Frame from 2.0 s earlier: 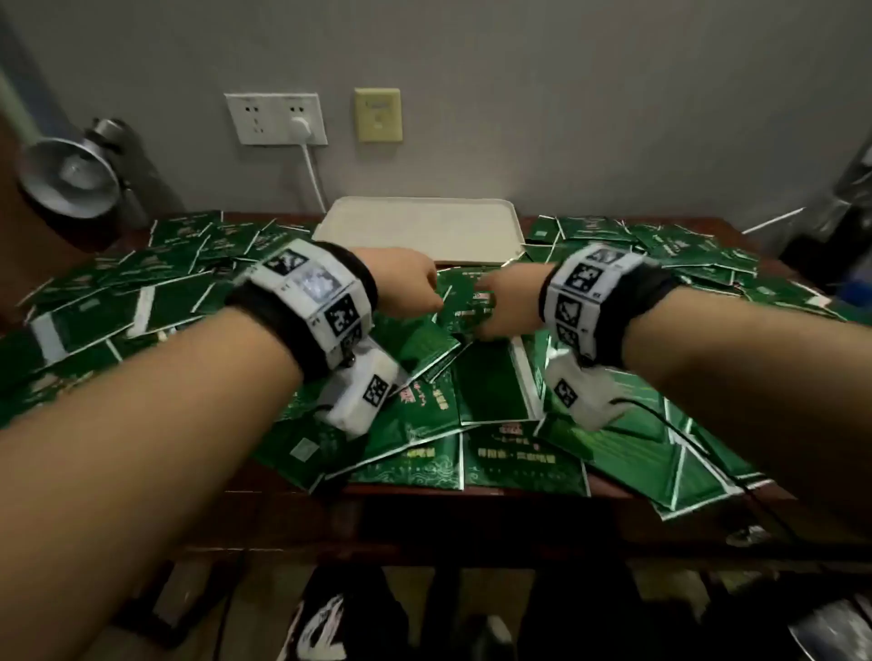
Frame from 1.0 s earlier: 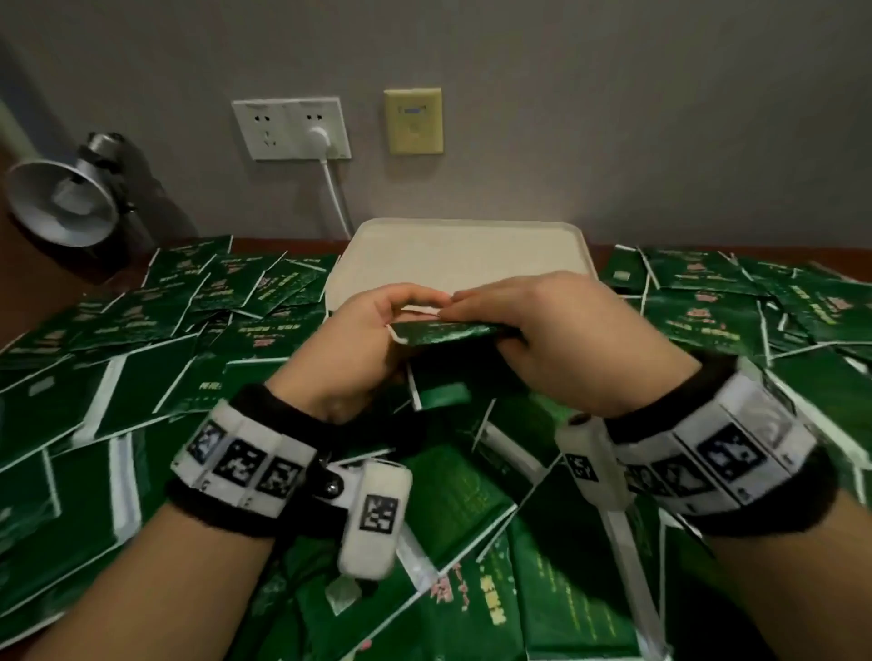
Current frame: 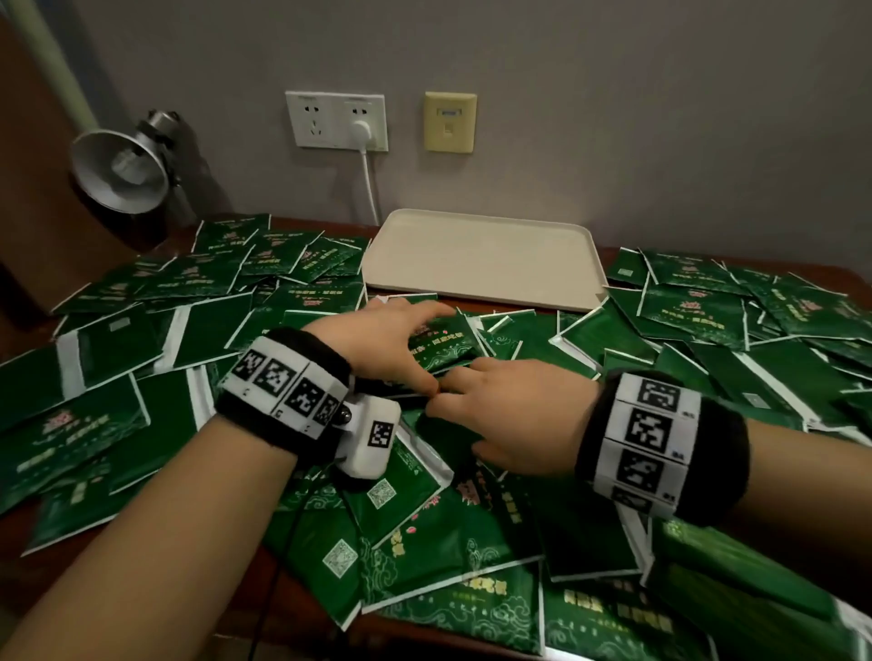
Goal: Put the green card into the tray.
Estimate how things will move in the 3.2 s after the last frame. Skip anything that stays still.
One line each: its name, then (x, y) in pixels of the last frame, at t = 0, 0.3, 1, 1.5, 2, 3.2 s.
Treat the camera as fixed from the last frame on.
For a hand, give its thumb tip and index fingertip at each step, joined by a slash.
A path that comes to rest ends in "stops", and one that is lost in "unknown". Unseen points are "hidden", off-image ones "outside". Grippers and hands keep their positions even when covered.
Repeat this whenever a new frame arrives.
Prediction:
green packet: (441, 343) (422, 347) (441, 367) (437, 368) (436, 360) (410, 236)
green packet: hidden hidden (518, 472) (485, 461) (522, 440) (473, 248)
left hand: (436, 391)/(455, 312) (374, 378)/(426, 335) (435, 405)/(439, 368) (430, 409)/(425, 366) (431, 386)/(419, 361) (401, 263)/(402, 232)
right hand: (469, 444)/(424, 407) (495, 416)/(454, 417) (483, 428)/(456, 405) (491, 494)/(463, 408) (539, 406)/(522, 376) (518, 233)/(513, 244)

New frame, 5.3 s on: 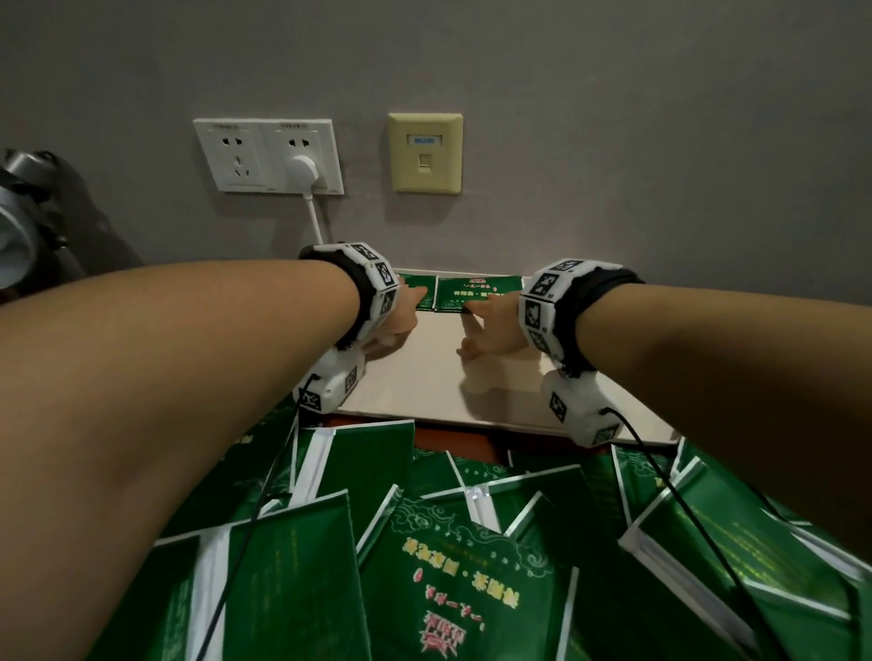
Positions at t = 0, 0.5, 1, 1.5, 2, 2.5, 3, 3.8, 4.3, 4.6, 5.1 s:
green packet: (417, 290) (394, 292) stops
green packet: hidden hidden hidden outside (588, 649) (576, 640) (613, 626) (585, 306) (565, 297) (569, 298) (590, 306)
green packet: hidden hidden hidden hidden hidden outside (431, 618) (530, 345) (563, 347) (593, 352) (579, 344)
left hand: (401, 314)/(413, 288) (445, 415)/(454, 377) outside/(485, 579) (493, 627)/(485, 576) (391, 520)/(448, 474) outside outside/(412, 603) (515, 386)/(518, 334) (559, 385)/(546, 325) (571, 374)/(569, 327) (577, 364)/(579, 345)
right hand: (463, 338)/(476, 309) (548, 549)/(518, 461) outside/(649, 602) outside outside/(600, 593) outside/(637, 619) outside/(657, 592) (608, 338)/(608, 304) (603, 319)/(596, 294) (617, 316)/(600, 299) (681, 407)/(659, 370)

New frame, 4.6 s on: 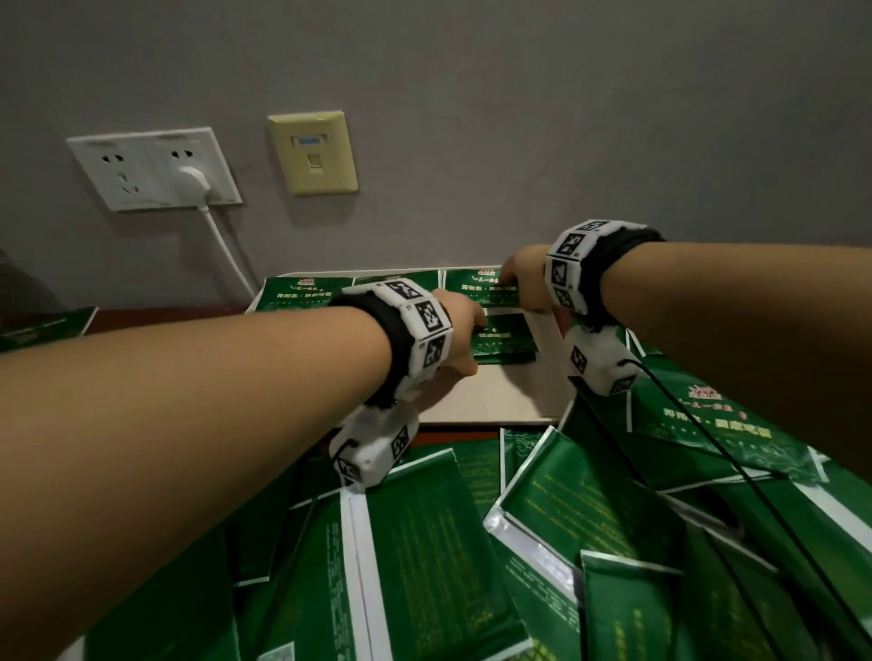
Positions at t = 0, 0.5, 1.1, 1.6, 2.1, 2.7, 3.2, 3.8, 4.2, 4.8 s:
green packet: hidden hidden hidden outside outside (329, 646) (359, 615) (288, 330) (308, 340) (294, 338)
green packet: hidden hidden hidden outside (496, 658) (478, 644) (428, 400) (364, 319) (371, 335) (351, 333)
left hand: (477, 362)/(479, 315) (467, 354)/(475, 333) (433, 600)/(427, 582) outside outside outside/(278, 575) outside/(328, 588) (255, 363)/(275, 327) (275, 359)/(333, 317) (251, 357)/(301, 316)
right hand: (527, 299)/(514, 284) (556, 386)/(543, 352) (578, 438)/(590, 414) outside/(520, 555) outside/(511, 576) outside/(483, 573) (434, 440)/(432, 376) (394, 350)/(384, 315) (396, 357)/(406, 319) (370, 361)/(380, 324)

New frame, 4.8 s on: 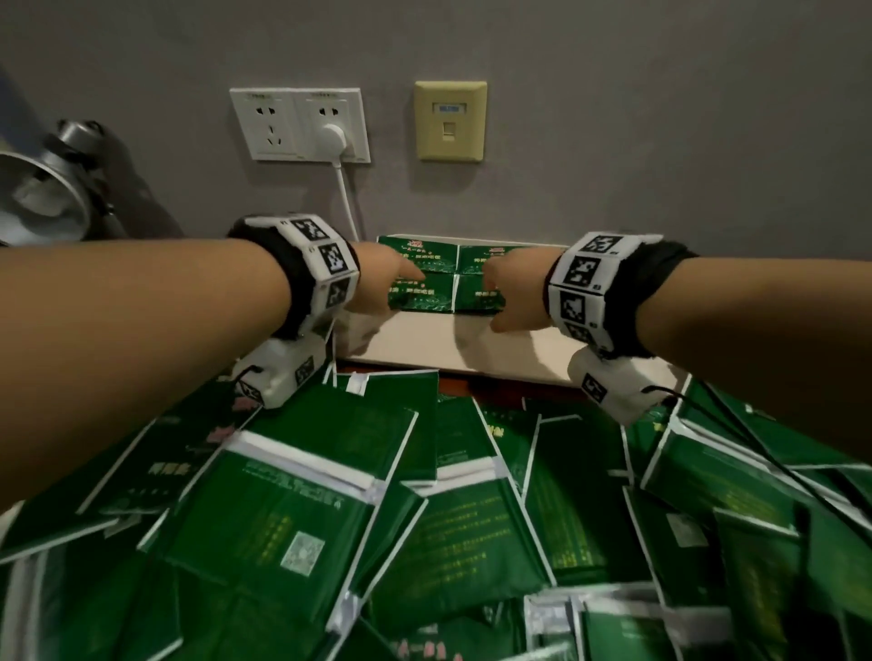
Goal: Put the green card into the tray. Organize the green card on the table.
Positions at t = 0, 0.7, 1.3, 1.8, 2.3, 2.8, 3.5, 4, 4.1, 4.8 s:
green packet: (478, 293) (498, 291) stops
green packet: hidden outside outside outside outside outside (426, 361) (416, 342) (413, 341) (425, 345)
green packet: hidden hidden (612, 616) outside (601, 579) (560, 616) (537, 601) (519, 338) (504, 332) (493, 341)
left hand: (382, 304)/(422, 273) (310, 660)/(329, 536) (357, 640)/(432, 556) outside/(394, 610) (258, 567)/(325, 487) (409, 631)/(378, 544) (380, 375)/(400, 332) (373, 358)/(398, 326) (373, 375)/(395, 333) (392, 330)/(428, 324)
right hand: (488, 321)/(495, 288) (519, 569)/(496, 541) (666, 600)/(648, 538) (599, 631)/(625, 615) (649, 540)/(680, 568) (632, 625)/(551, 559) (610, 623)/(522, 535) (549, 375)/(549, 335) (535, 362)/(535, 329) (512, 358)/(499, 328)

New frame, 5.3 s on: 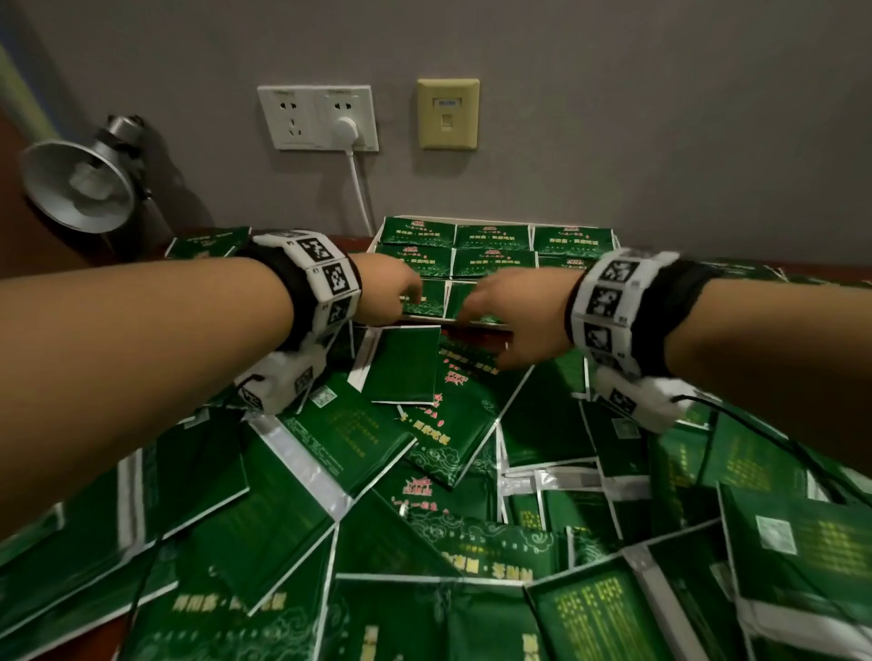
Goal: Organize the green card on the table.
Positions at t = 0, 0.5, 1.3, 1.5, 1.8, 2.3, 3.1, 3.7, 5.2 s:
green packet: hidden (431, 393) (396, 382) (379, 449) (385, 462) (409, 437) (412, 278) (428, 293) (402, 319)
green packet: hidden hidden (591, 486) (595, 515) (576, 509) (613, 454) (584, 295) (555, 309) (589, 314)
left hand: (391, 301)/(421, 294) (399, 373)/(411, 375) (334, 361)/(359, 336) (320, 398)/(308, 391) (361, 446)/(361, 386) (401, 414)/(407, 388) (383, 264)/(370, 270) (429, 305)/(436, 272) (463, 551)/(465, 489)
right hand: (482, 361)/(459, 326) (475, 403)/(454, 396) (663, 434)/(609, 467) (696, 456)/(640, 521) (579, 546)/(567, 458) (603, 424)/(613, 432) (588, 270)/(587, 275) (544, 318)/(533, 279) (635, 412)/(636, 423)

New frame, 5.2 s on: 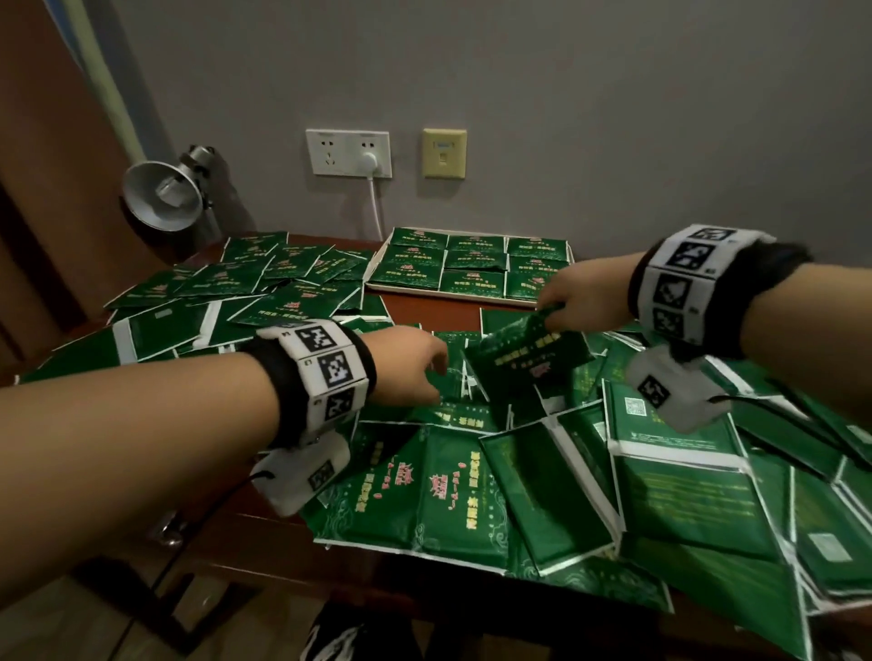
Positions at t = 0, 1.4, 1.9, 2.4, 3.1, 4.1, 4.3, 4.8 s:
green packet: (375, 484) (419, 416) (455, 398) (435, 388) (482, 262) (481, 277) stops
green packet: (461, 497) (523, 363) (497, 419) (489, 432) (530, 312) (537, 284) stops
large green packet with white seam: (552, 488) (552, 488) (552, 488) (552, 488) (552, 488) (552, 488) (552, 488) (529, 410)
left hand: (442, 392)/(445, 369) (419, 363)/(435, 326) (445, 429)/(444, 364) (422, 425)/(419, 385) (469, 286)/(473, 259) (481, 300)/(480, 287) (486, 340)/(478, 332) (496, 400)/(468, 383)
right hand: (544, 317)/(547, 327) (523, 352)/(542, 314) (551, 394)/(511, 355) (527, 435)/(480, 396) (553, 336)/(557, 310) (532, 320)/(531, 300) (534, 408)/(524, 367) (513, 386)/(519, 375)

